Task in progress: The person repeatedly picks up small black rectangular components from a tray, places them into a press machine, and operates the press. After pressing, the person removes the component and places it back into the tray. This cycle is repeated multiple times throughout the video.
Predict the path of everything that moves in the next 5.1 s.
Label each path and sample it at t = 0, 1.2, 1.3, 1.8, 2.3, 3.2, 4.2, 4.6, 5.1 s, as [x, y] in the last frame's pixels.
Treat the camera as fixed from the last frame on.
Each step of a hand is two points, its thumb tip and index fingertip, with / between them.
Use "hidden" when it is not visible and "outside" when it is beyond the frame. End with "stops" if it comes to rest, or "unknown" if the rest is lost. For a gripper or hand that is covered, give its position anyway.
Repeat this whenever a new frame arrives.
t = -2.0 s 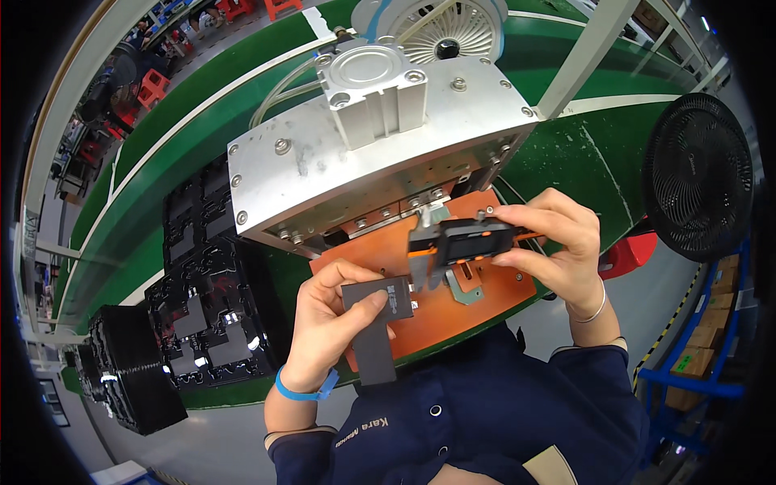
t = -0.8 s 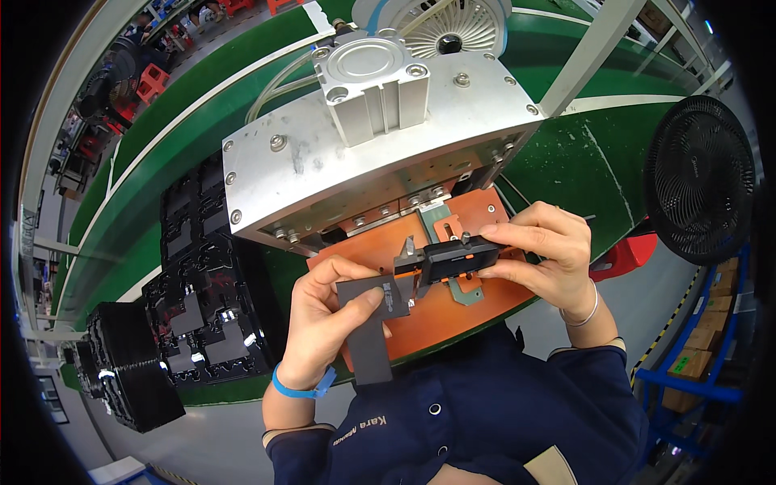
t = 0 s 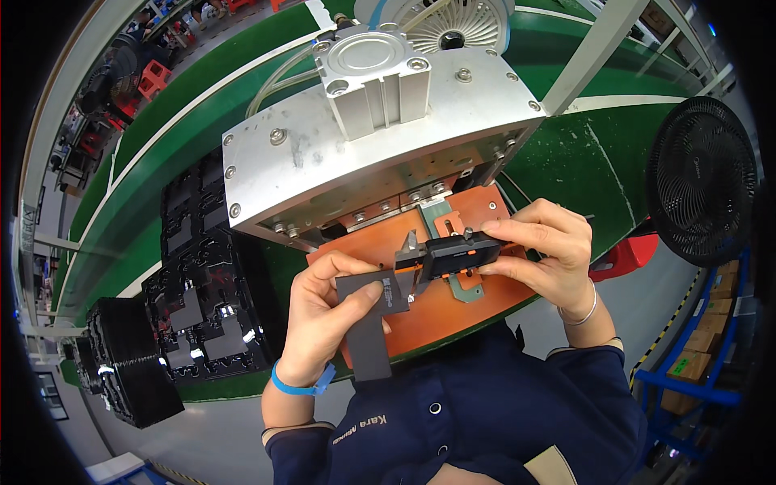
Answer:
digital caliper: [455, 255] [476, 265] [542, 248] [571, 180] [563, 179] [550, 182] stops
black L-shaped battery cell: [367, 312] [348, 330] [284, 330] [170, 293] [164, 298] stops
black L-shaped battery cell: [187, 313] [187, 313] [187, 313] [187, 313] [184, 317] [385, 309] [405, 294] stops
left hand: [374, 287]/[372, 275] [361, 305]/[354, 287] [297, 321]/[286, 302] [172, 293]/[169, 289] [178, 316]/[169, 302] [385, 337]/[367, 312] [380, 335]/[399, 307] stops
right hand: [481, 274]/[483, 224] [504, 277]/[511, 224] [549, 270]/[559, 214] [578, 198]/[583, 182] [574, 194]/[579, 177] [477, 272]/[481, 264] [426, 281]/[407, 254] [436, 268]/[426, 253] [445, 264]/[433, 254]

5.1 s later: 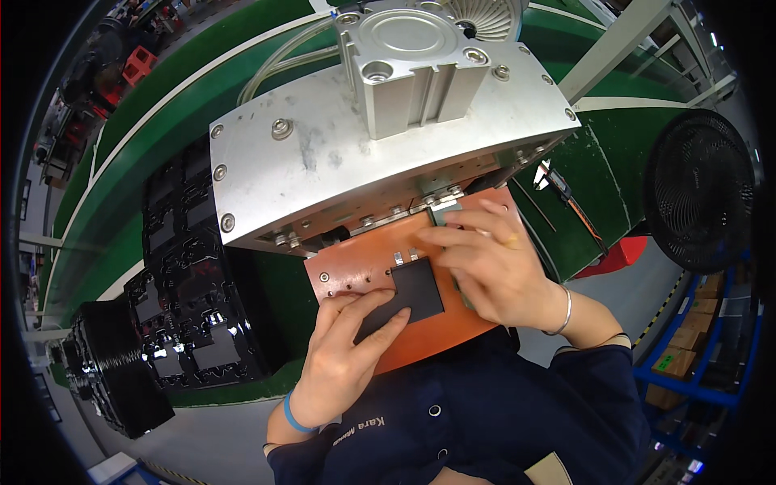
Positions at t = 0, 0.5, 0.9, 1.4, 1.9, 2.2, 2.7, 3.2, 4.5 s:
digital caliper: [558, 186] [558, 186] [558, 186] [558, 186] [558, 186] [558, 186] [558, 186] [558, 186] [577, 193]
black L-shaped battery cell: [410, 297] [413, 260] [411, 250] [411, 256] [413, 260] [413, 261] [412, 257] [429, 278] [379, 317]
left hand: [379, 341]/[405, 311] [383, 309]/[405, 277] [376, 302]/[402, 268] [390, 300]/[405, 274] [390, 301]/[406, 274] [388, 301]/[405, 274] [388, 302]/[406, 272] [391, 326]/[424, 306] [381, 290]/[382, 274]
right hand: [452, 268]/[442, 259] [455, 292]/[461, 273] [453, 301]/[458, 280] [447, 319]/[458, 300] [448, 320]/[460, 301] [448, 319]/[462, 301] [447, 317]/[463, 299] [453, 292]/[450, 256] [584, 237]/[599, 192]

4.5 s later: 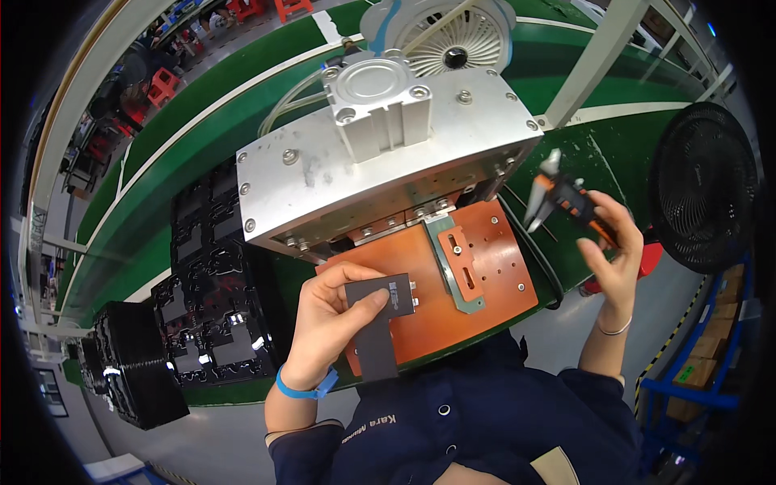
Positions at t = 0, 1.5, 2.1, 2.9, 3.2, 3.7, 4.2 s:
digital caliper: [570, 201] [457, 263] [495, 266] [578, 185] [575, 184] [564, 191] [553, 185]
black L-shaped battery cell: [377, 315] [373, 318] [343, 333] [214, 286] stops
black L-shaped battery cell: [234, 347] [234, 347] [234, 347] [234, 347] [234, 347] [232, 338] [399, 303]
left hand: [382, 294]/[383, 280] [380, 294]/[380, 283] [336, 317]/[332, 299] [221, 300]/[202, 276] [214, 304]/[201, 297] [255, 343]/[225, 355] [397, 318]/[368, 301]
right hand: [580, 244]/[591, 198] [487, 277]/[488, 235] [522, 274]/[527, 228] [585, 200]/[592, 187] [583, 201]/[590, 186] [579, 191]/[580, 181] [449, 287]/[438, 274]

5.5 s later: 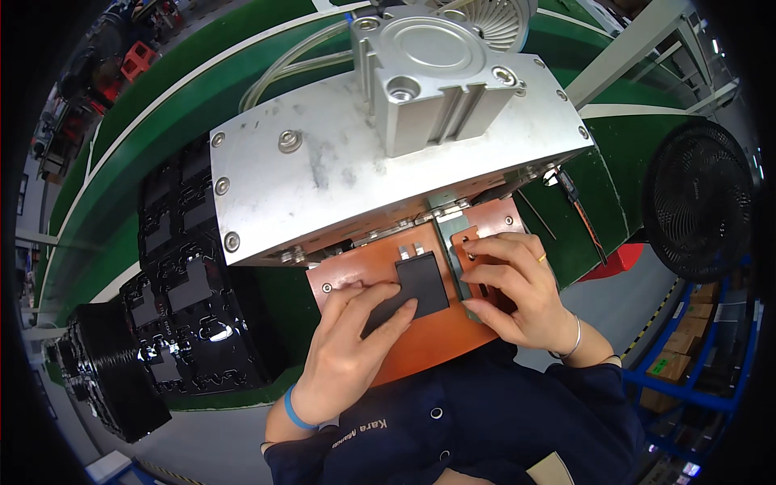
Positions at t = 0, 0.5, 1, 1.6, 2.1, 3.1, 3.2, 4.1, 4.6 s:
black L-shaped battery cell: [415, 290] [413, 260] [413, 260] [414, 266] [414, 273] [414, 266] [414, 267] [413, 257] [432, 304]
left hand: [388, 333]/[409, 302] [397, 306]/[409, 279] [394, 309]/[409, 281] [396, 312]/[410, 283] [393, 315]/[409, 284] [397, 310]/[413, 282] [397, 310]/[414, 282] [389, 303]/[411, 273] [391, 340]/[386, 298]
right hand: [471, 301]/[468, 276] [458, 325]/[442, 281] [455, 332]/[440, 288] [455, 338]/[441, 290] [450, 339]/[436, 292] [449, 337]/[437, 291] [449, 337]/[437, 291] [453, 323]/[445, 273] [441, 309]/[433, 288]

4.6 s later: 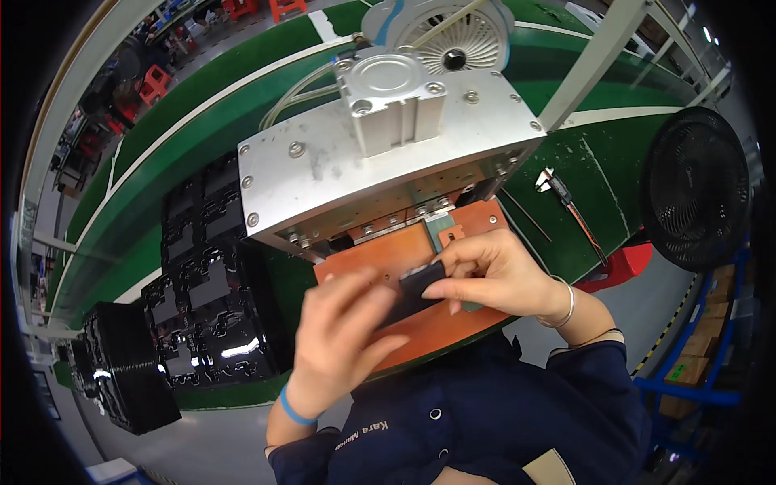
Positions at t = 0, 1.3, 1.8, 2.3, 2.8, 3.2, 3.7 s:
black L-shaped battery cell: [415, 290] [356, 306] [184, 348] [232, 347] [226, 352] stops
black L-shaped battery cell: [179, 363] [179, 363] [179, 363] [179, 363] [187, 361] [156, 359] [402, 317]
left hand: [384, 330]/[377, 287] [350, 291]/[342, 282] [200, 363]/[186, 353] [257, 356]/[238, 346] [176, 345]/[174, 360] [160, 347]/[163, 379] [396, 320]/[373, 311]
right hand: [429, 299]/[422, 282] [572, 215]/[579, 208] [583, 194]/[588, 177] [572, 195]/[574, 179] [569, 198]/[572, 183] [567, 200]/[570, 186] [448, 294]/[447, 285]

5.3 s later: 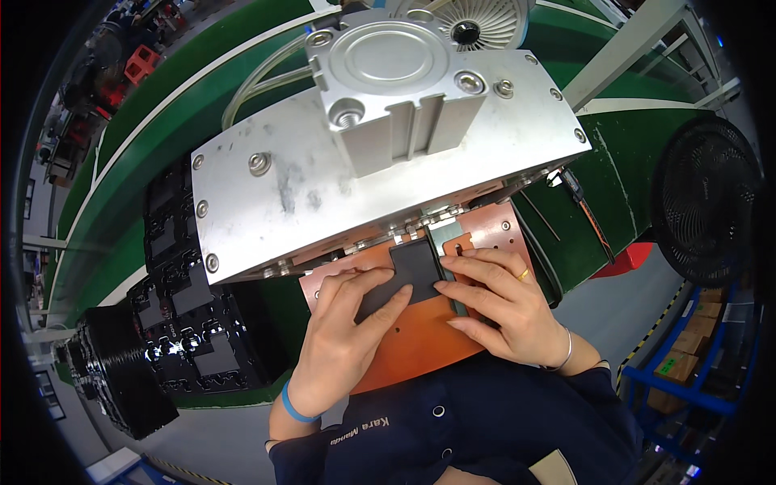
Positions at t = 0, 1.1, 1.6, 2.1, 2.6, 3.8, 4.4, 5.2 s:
digital caliper: [570, 187] [570, 187] [570, 187] [570, 187] [570, 187] [585, 188] [478, 267] [474, 279]
black L-shaped battery cell: [409, 274] [406, 272] [406, 271] [406, 267] [425, 301] [364, 327] [374, 341] [370, 339]
left hand: [384, 322]/[407, 290] [391, 315]/[409, 288] [384, 316]/[406, 284] [381, 312]/[406, 281] [395, 350]/[422, 326] [367, 311]/[359, 294] [379, 319]/[370, 309] [376, 317]/[365, 308]
right hand: [455, 323]/[448, 288] [446, 336]/[435, 295] [445, 336]/[435, 295] [451, 329]/[442, 286] [447, 312]/[439, 278] [599, 221]/[604, 204] [501, 285]/[516, 234] [493, 296]/[510, 247]

